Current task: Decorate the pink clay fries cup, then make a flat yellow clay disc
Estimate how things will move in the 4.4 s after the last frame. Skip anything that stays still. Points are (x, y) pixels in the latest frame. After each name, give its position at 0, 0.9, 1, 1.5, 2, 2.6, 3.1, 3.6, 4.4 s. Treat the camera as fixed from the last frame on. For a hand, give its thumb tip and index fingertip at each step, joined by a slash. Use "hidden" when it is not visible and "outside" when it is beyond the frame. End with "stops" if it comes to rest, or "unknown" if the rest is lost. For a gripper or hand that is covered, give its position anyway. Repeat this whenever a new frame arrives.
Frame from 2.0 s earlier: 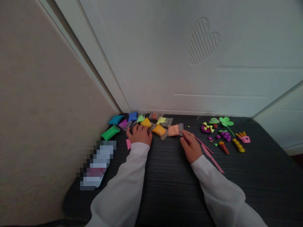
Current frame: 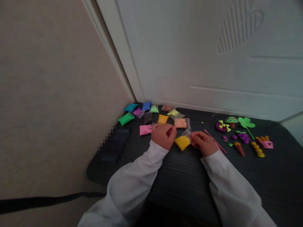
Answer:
bag of bright yellow clay: (183, 141) (187, 130) (185, 131) (189, 127) (192, 129) (189, 128) stops
left hand: (175, 128)/(173, 130) (191, 129)/(183, 121) (190, 129)/(185, 124) (191, 138)/(189, 136) (189, 137)/(188, 139) (187, 137)/(186, 141) stops

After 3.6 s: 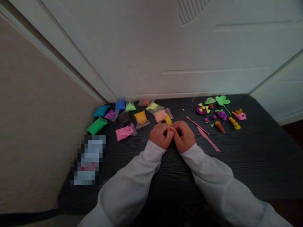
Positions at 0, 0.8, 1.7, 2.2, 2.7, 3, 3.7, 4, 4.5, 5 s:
bag of bright yellow clay: (169, 121) (169, 120) (170, 120) (172, 120) (172, 123) (172, 129) (171, 130) (171, 130) (169, 129) (169, 130)
left hand: (170, 130)/(169, 136) (169, 131)/(169, 135) (171, 129)/(172, 132) (168, 129)/(167, 134) (172, 131)/(169, 115) (175, 134)/(172, 122) (175, 136)/(171, 124) (175, 137)/(172, 125) (171, 130)/(169, 125) (171, 131)/(168, 127)
right hand: (173, 129)/(173, 131) (172, 132)/(168, 131) (174, 130)/(172, 130) (178, 126)/(177, 125) (179, 124)/(182, 124) (180, 126)/(184, 123) (179, 130)/(174, 126) (177, 133)/(173, 126) (176, 133)/(172, 124) (173, 136)/(170, 128)

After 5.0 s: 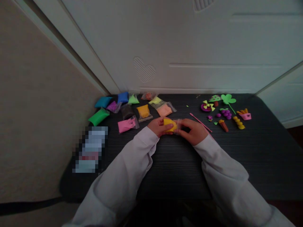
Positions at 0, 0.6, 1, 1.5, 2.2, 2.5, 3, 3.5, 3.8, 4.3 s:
bag of bright yellow clay: (171, 125) (170, 126) (170, 125) (169, 123) (170, 123) (169, 123) (170, 123) (167, 121) stops
small piece of yellow clay: hidden hidden (179, 127) (205, 111) (204, 115) (203, 117) (203, 120) (189, 116) (193, 112) (194, 112)
right hand: (176, 132)/(173, 123) (177, 131)/(176, 130) (177, 132)/(174, 126) (202, 111)/(201, 108) (182, 126)/(180, 121) (180, 128)/(177, 119) (202, 113)/(199, 118) (191, 121)/(191, 113) (193, 116)/(194, 110) (198, 113)/(198, 111)

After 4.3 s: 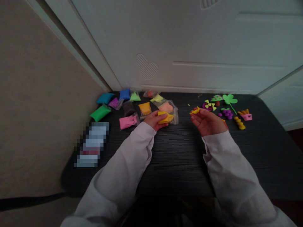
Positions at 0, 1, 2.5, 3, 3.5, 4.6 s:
small piece of yellow clay: (196, 111) (198, 121) (197, 112) (209, 115) (187, 125) hidden
left hand: (169, 115)/(166, 113) (168, 116)/(165, 114) (167, 115)/(166, 114) (168, 115)/(165, 113) (168, 115)/(165, 114) (173, 121)/(169, 117)
right hand: (200, 112)/(200, 110) (198, 116)/(205, 116) (198, 112)/(199, 108) (213, 103)/(207, 117) (182, 123)/(184, 123) (179, 126)/(176, 120)

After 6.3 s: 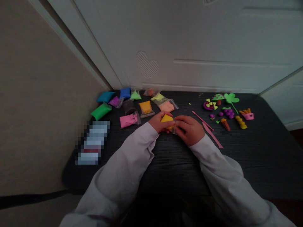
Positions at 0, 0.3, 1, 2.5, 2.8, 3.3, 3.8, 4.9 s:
bag of bright yellow clay: (168, 122) (165, 117) (165, 117) (167, 118) (167, 118) (165, 117) stops
left hand: (176, 123)/(172, 116) (171, 116)/(165, 111) (170, 114)/(165, 110) (174, 118)/(168, 112) (173, 117)/(166, 111) (171, 115)/(165, 110) stops
right hand: (176, 127)/(173, 125) (202, 115)/(196, 120) (186, 123)/(184, 124) (177, 125)/(175, 120) (191, 115)/(189, 114) (187, 123)/(183, 123) (182, 126)/(187, 125) (186, 120)/(181, 116)

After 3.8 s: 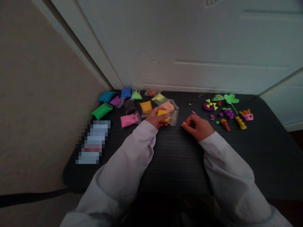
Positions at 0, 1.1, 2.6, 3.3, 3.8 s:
small piece of yellow clay: (184, 124) hidden (188, 115) (189, 114) (182, 126)
right hand: (183, 126)/(187, 125) (186, 119)/(181, 116) (189, 117)/(185, 115) (191, 115)/(186, 112) (181, 129)/(178, 125)

